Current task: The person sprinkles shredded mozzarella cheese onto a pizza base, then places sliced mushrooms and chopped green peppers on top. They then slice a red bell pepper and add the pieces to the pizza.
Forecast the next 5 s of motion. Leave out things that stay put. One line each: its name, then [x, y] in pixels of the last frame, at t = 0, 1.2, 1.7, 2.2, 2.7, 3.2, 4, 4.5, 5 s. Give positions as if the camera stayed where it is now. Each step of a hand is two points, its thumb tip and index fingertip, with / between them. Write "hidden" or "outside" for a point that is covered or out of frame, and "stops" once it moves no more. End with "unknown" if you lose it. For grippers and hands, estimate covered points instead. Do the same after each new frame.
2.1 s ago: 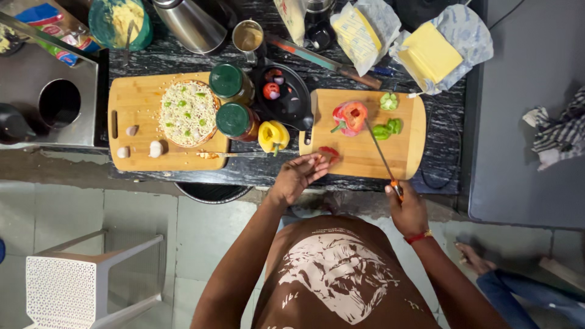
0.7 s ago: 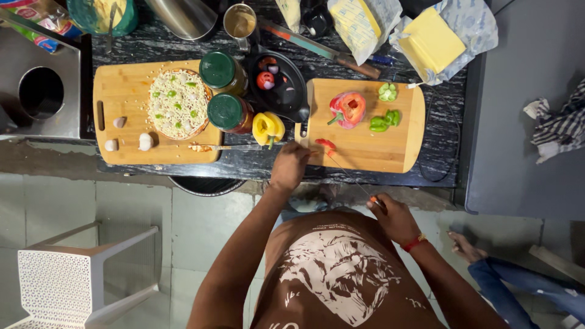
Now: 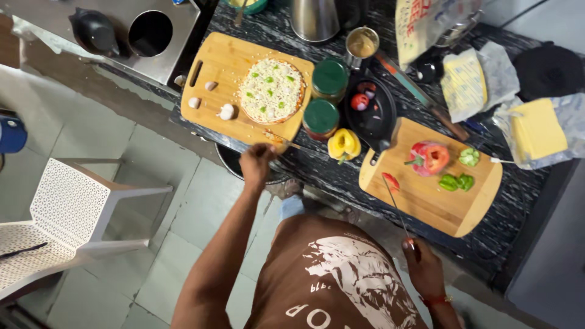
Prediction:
orange-handled knife: [400, 216] [417, 254] [429, 258] [413, 257] [401, 231] [400, 229] [397, 226] [392, 224] [403, 240]
red bell pepper strip: [391, 180] [391, 180] [391, 180] [391, 209] [387, 206] stops
small red pepper piece: [272, 149] [263, 116] stops
left hand: [272, 147]/[271, 149] [366, 199]/[371, 195] [387, 210]/[394, 205] [388, 209]/[393, 208] [384, 209]/[385, 204] stops
right hand: [407, 244]/[408, 244] [415, 286]/[411, 288] [437, 291]/[436, 292] [427, 281]/[430, 279] [410, 252]/[413, 254] [407, 247]/[409, 252] [404, 244]/[409, 249] [398, 243]/[406, 243] [415, 266]/[422, 268]

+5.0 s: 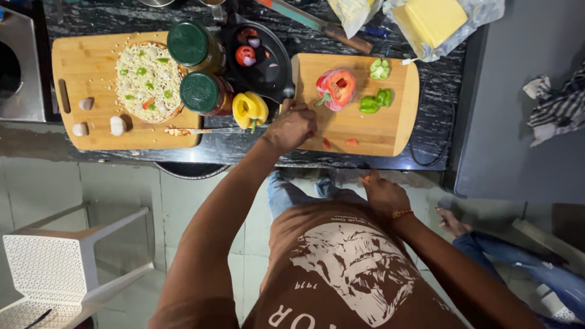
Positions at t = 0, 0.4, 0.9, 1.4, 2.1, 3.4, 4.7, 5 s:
orange-handled knife: [346, 163] [347, 161] [355, 153] [342, 169] [337, 167] [307, 158] [351, 168] [352, 167]
red bell pepper strip: [311, 136] [309, 134] [309, 134] [310, 137] [309, 136] [317, 123] [300, 126] [299, 129]
small red pepper piece: hidden hidden hidden hidden hidden [122, 56] [105, 62] [105, 62]
left hand: [311, 138]/[311, 135] [308, 141]/[312, 129] [302, 144]/[304, 140] [301, 150]/[297, 146] [298, 145]/[298, 145] [120, 58]/[123, 57] [291, 130]/[296, 127] [290, 132]/[289, 128]
right hand: [362, 182]/[372, 179] [363, 184]/[370, 176] [369, 180]/[374, 182] [357, 189]/[362, 188] [350, 186]/[357, 182] [309, 178]/[318, 180] [358, 199]/[362, 202] [360, 194]/[366, 195]

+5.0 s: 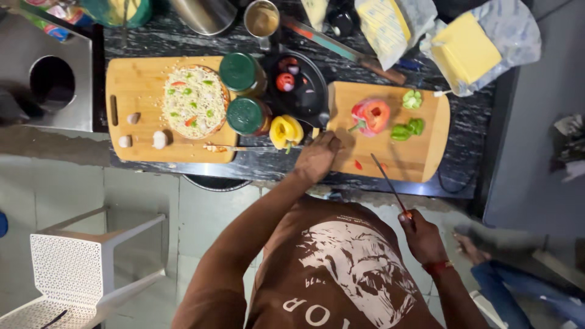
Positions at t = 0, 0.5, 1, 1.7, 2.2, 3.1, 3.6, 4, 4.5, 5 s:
orange-handled knife: [391, 187] [385, 179] [387, 178] [391, 179] [394, 169] [392, 163] [388, 159] [393, 164] [391, 189] [386, 180]
red bell pepper strip: [344, 149] [344, 153] [203, 102] [216, 85] stops
small red pepper piece: hidden hidden [351, 150] [351, 150] [345, 143] [218, 125] [222, 102] [216, 100] [207, 98] [207, 98]
left hand: [337, 151]/[336, 147] [339, 152]/[342, 152] [211, 98]/[211, 97] [314, 155]/[314, 150] [346, 153]/[346, 145] [238, 140]/[234, 139] [230, 104]/[227, 102] [213, 102]/[201, 94] [330, 161]/[329, 152] [366, 165]/[365, 163]
right hand: [401, 215]/[404, 216] [393, 209]/[397, 214] [396, 208]/[395, 212] [396, 207]/[396, 213] [402, 198]/[401, 203] [395, 192]/[396, 198] [393, 190]/[393, 196] [395, 193]/[394, 198] [405, 215]/[408, 217] [402, 203]/[407, 204]

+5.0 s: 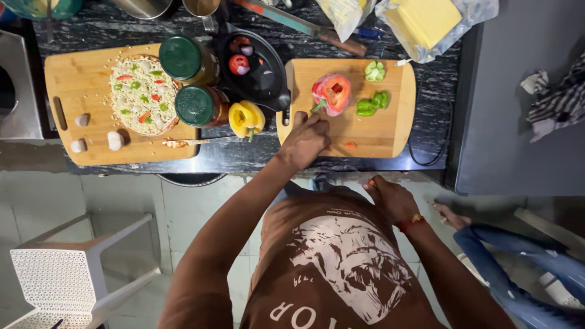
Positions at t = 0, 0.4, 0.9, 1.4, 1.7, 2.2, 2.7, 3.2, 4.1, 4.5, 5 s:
orange-handled knife: [348, 164] [351, 165] [349, 165] [373, 179] [411, 153] [404, 106] stops
small red pepper piece: [327, 148] [326, 149] [326, 149] [319, 147] [317, 138] [340, 148] [185, 151] [105, 95] [115, 89] [121, 89] [121, 89]
left hand: [325, 150]/[324, 149] [322, 152]/[324, 150] [324, 154]/[325, 150] [318, 154]/[321, 148] [312, 145]/[316, 138] [336, 147]/[339, 147] [159, 148]/[165, 140] [81, 101]/[80, 95] [92, 90]/[79, 83] [57, 87]/[45, 85] [56, 126]/[51, 124]
right hand: [366, 187]/[372, 186] [367, 186]/[375, 186] [366, 185]/[375, 181] [387, 200]/[391, 200] [404, 175]/[415, 161] [358, 167]/[365, 146] [176, 131]/[167, 126] [117, 83]/[116, 84] [123, 88]/[114, 80] [134, 87]/[123, 78] [190, 106]/[190, 96]

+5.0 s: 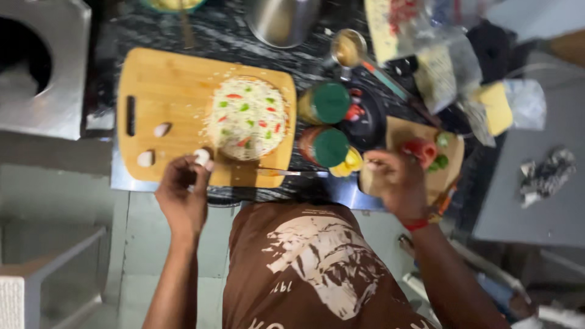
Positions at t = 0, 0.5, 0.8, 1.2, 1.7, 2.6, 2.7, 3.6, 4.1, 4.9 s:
orange-handled knife: [454, 187] [454, 187] [471, 174] [467, 185] [432, 206] [426, 193] [428, 195] [423, 196] [415, 189] [406, 191]
yellow bell pepper: [346, 163] [346, 163] [347, 160] [370, 172] [386, 190] [384, 186] [383, 188] [380, 193] stops
left hand: [208, 164]/[197, 161] [362, 197]/[342, 162] [369, 179]/[348, 156] [391, 187]/[379, 169] [405, 204]/[400, 174] [410, 202]/[401, 176] [410, 206]/[398, 179] [406, 208]/[396, 182] [408, 204]/[394, 180] [403, 204]/[394, 182]
right hand: [372, 167]/[373, 157] [443, 216]/[452, 215] [437, 195]/[449, 193] [443, 209]/[443, 209] [423, 228]/[416, 225] [415, 211]/[407, 209] [415, 212]/[407, 211] [408, 212]/[405, 215] [404, 212]/[402, 212] [399, 219]/[393, 216]

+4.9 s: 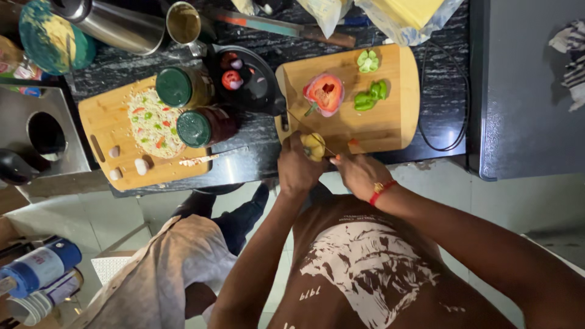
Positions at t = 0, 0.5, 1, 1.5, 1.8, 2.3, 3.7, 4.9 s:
orange-handled knife: [314, 137] [325, 145] [327, 152] [394, 181] [463, 170] [489, 161] [362, 160] [354, 154]
yellow bell pepper: [313, 146] [316, 146] [311, 142] [315, 165] [419, 128] [451, 79] stops
yellow bell pepper slice: hidden hidden hidden [360, 134] [360, 134] [360, 134] [335, 153] [335, 153]
left hand: [324, 152]/[300, 131] [327, 153]/[306, 128] [325, 153]/[302, 128] [334, 179]/[312, 148] [427, 145]/[422, 107] [414, 120]/[410, 96] [332, 151]/[337, 141] [335, 151]/[338, 147]
right hand: [343, 168]/[343, 165] [350, 172]/[358, 171] [355, 173]/[353, 166] [414, 205]/[414, 201] [462, 199]/[456, 207] [478, 195]/[466, 203] [380, 179]/[389, 176] [380, 181]/[383, 171]

